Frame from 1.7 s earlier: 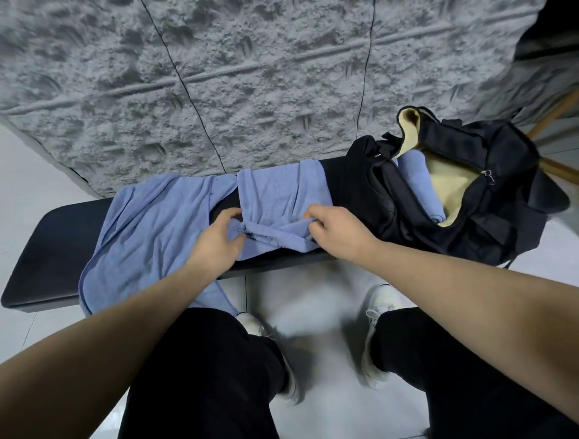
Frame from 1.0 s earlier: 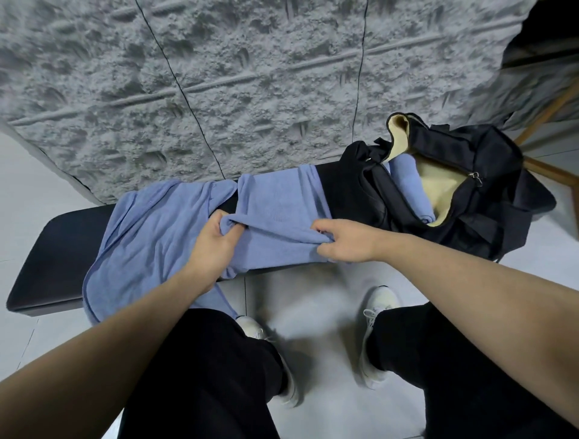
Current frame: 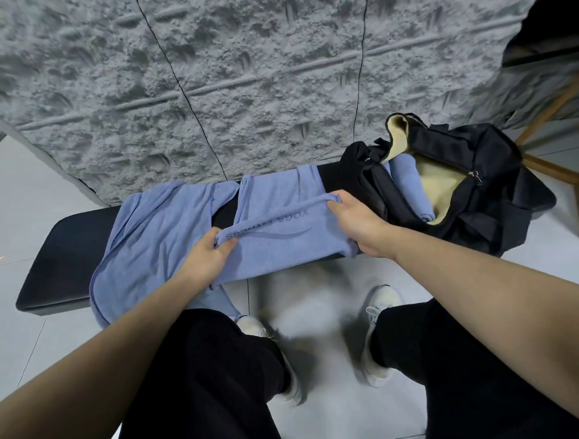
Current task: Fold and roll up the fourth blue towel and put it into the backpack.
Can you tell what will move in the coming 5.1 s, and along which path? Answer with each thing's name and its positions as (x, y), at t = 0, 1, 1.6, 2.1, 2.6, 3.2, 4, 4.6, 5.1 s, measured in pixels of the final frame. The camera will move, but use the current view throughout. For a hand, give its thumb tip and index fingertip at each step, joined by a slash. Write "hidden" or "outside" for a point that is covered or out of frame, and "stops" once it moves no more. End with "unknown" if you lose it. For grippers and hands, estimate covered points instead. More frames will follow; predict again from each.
blue Yoga Fitness towel: (282, 226) (295, 227) (301, 224) (289, 228) (284, 211) (285, 216) (284, 220) (282, 219) (290, 223)
left hand: (234, 237)/(230, 243) (258, 233)/(256, 245) (282, 228)/(274, 235) (257, 210)/(252, 212) (239, 178)/(235, 171) (250, 178)/(256, 175) (249, 177)/(239, 168) (250, 176)/(250, 183) (270, 168)/(268, 183)
right hand: (329, 200)/(321, 207) (319, 221)/(316, 230) (317, 220)/(318, 226) (303, 188)/(312, 206) (320, 161)/(322, 163) (305, 175)/(307, 183) (306, 185)/(310, 189) (306, 186)/(309, 190) (309, 179)/(306, 181)

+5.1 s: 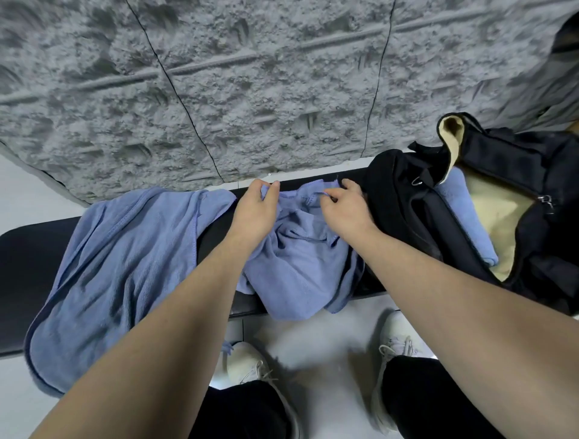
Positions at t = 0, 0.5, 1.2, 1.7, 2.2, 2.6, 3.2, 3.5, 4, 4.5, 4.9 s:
blue Yoga Fitness towel: (299, 253) (298, 252) (290, 259) (285, 303) (298, 337) (327, 346) (307, 335) (259, 312) (276, 243) (247, 52) (277, 237)
left hand: (274, 181)/(271, 200) (265, 191)/(264, 199) (220, 191)/(206, 206) (130, 242)/(138, 245) (75, 274)/(86, 264) (83, 323)/(110, 303) (88, 271)/(79, 211) (27, 217)/outside (70, 111)/(34, 130) outside (171, 283)/(167, 290)
right hand: (324, 194)/(319, 196) (323, 190)/(316, 191) (347, 185)/(337, 182) (424, 175)/(404, 165) (523, 164)/(501, 141) (536, 184)/(510, 164) (516, 189)/(515, 172) (475, 183)/(451, 176) (452, 86)/(462, 79) outside (396, 222)/(386, 224)

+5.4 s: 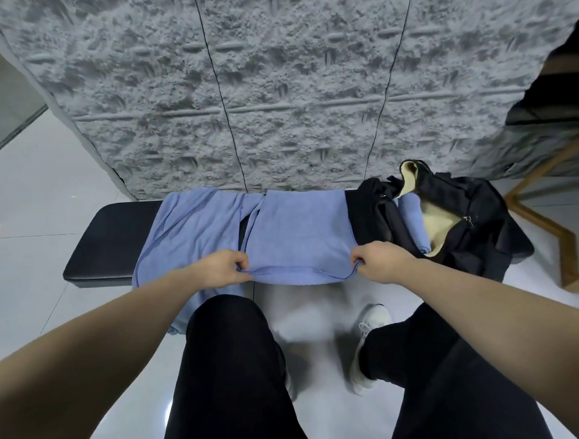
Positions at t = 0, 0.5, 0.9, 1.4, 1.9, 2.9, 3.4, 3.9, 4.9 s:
left hand: (251, 274)/(241, 273) (263, 264)/(256, 272) (253, 221)/(257, 217) (263, 202)/(258, 197) (262, 202)/(257, 195) (254, 190)/(251, 179) (252, 190)/(251, 179) (243, 193)/(242, 182) (251, 268)/(243, 284)
right hand: (362, 261)/(354, 266) (356, 263)/(352, 266) (311, 238)/(304, 229) (294, 218)/(289, 210) (295, 217)/(291, 211) (294, 217)/(290, 212) (293, 217)/(290, 211) (294, 218)/(290, 211) (336, 283)/(344, 290)

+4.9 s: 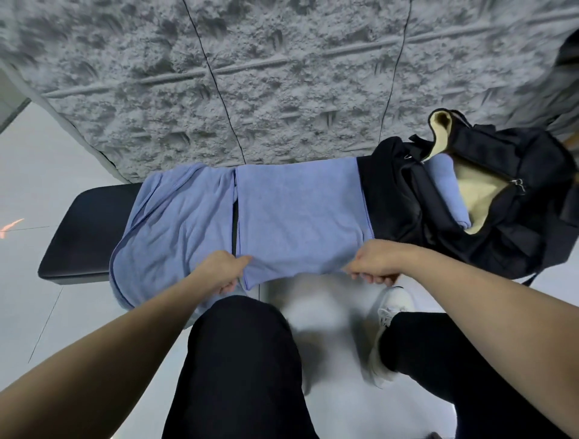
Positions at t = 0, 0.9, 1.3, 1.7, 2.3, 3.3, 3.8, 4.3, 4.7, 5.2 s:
blue Yoga Fitness towel: (300, 219) (302, 227) (296, 228) (297, 222) (296, 213) (297, 195) (291, 195) (292, 197) (296, 206) (304, 206)
left hand: (247, 256)/(238, 275) (242, 263)/(238, 261) (233, 249)/(239, 252) (218, 281)/(233, 254) (214, 237)/(218, 229) (243, 168)/(239, 173) (266, 202)/(259, 192) (255, 202)/(260, 197) (260, 182)/(263, 186) (275, 179)/(275, 154)
right hand: (349, 270)/(360, 279) (369, 273)/(362, 271) (369, 261)/(361, 245) (370, 254)/(357, 241) (372, 227)/(368, 230) (350, 166)/(355, 154) (326, 187)/(322, 167) (320, 184)/(330, 169) (330, 213)/(334, 209) (323, 214)/(322, 187)

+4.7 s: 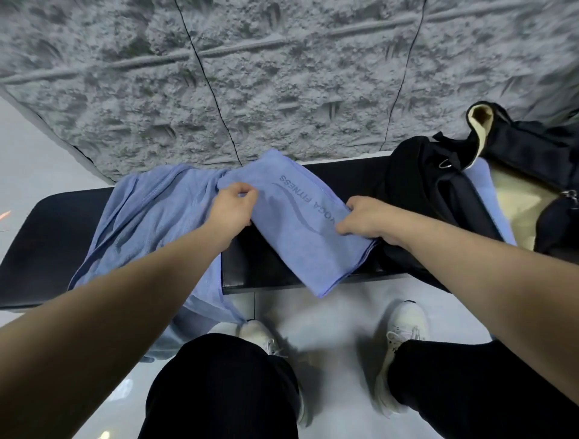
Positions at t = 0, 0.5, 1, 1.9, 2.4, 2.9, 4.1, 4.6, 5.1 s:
blue Yoga Fitness towel: (299, 220) (307, 218) (308, 217) (312, 218) (311, 217) (311, 212) (309, 209) stops
left hand: (254, 190)/(258, 195) (273, 185)/(273, 155) (280, 182)/(278, 170) (314, 290)/(318, 268) (318, 279)/(320, 255) (305, 262)/(313, 256) (286, 256)/(293, 260) (281, 258)/(292, 260) (291, 257)/(291, 250)
right hand: (340, 229)/(344, 223) (332, 230)/(329, 196) (330, 236)/(323, 225) (347, 284)/(337, 267) (352, 276)/(339, 268) (346, 266)/(332, 262) (343, 252)/(335, 253) (348, 264)/(344, 263) (345, 244)/(334, 240)

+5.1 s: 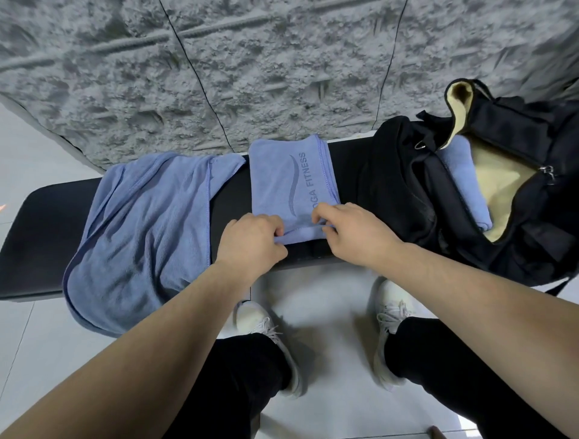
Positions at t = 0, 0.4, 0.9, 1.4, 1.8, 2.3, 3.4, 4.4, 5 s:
blue Yoga Fitness towel: (293, 190) (292, 188) (292, 188) (293, 187) (298, 192) (299, 191) (306, 206) stops
left hand: (276, 241)/(276, 234) (283, 227)/(276, 225) (264, 226)/(276, 221) (274, 235)/(281, 223) (281, 244)/(288, 234) (276, 227)/(287, 222) (286, 247)/(290, 242) (282, 236)/(287, 229) (287, 236)/(287, 223)
right hand: (328, 226)/(317, 223) (331, 225)/(317, 226) (325, 230)/(316, 229) (327, 223)/(305, 212) (337, 235)/(316, 222) (331, 224)/(312, 221) (330, 245)/(318, 233) (337, 228)/(326, 222) (330, 241)/(317, 225)

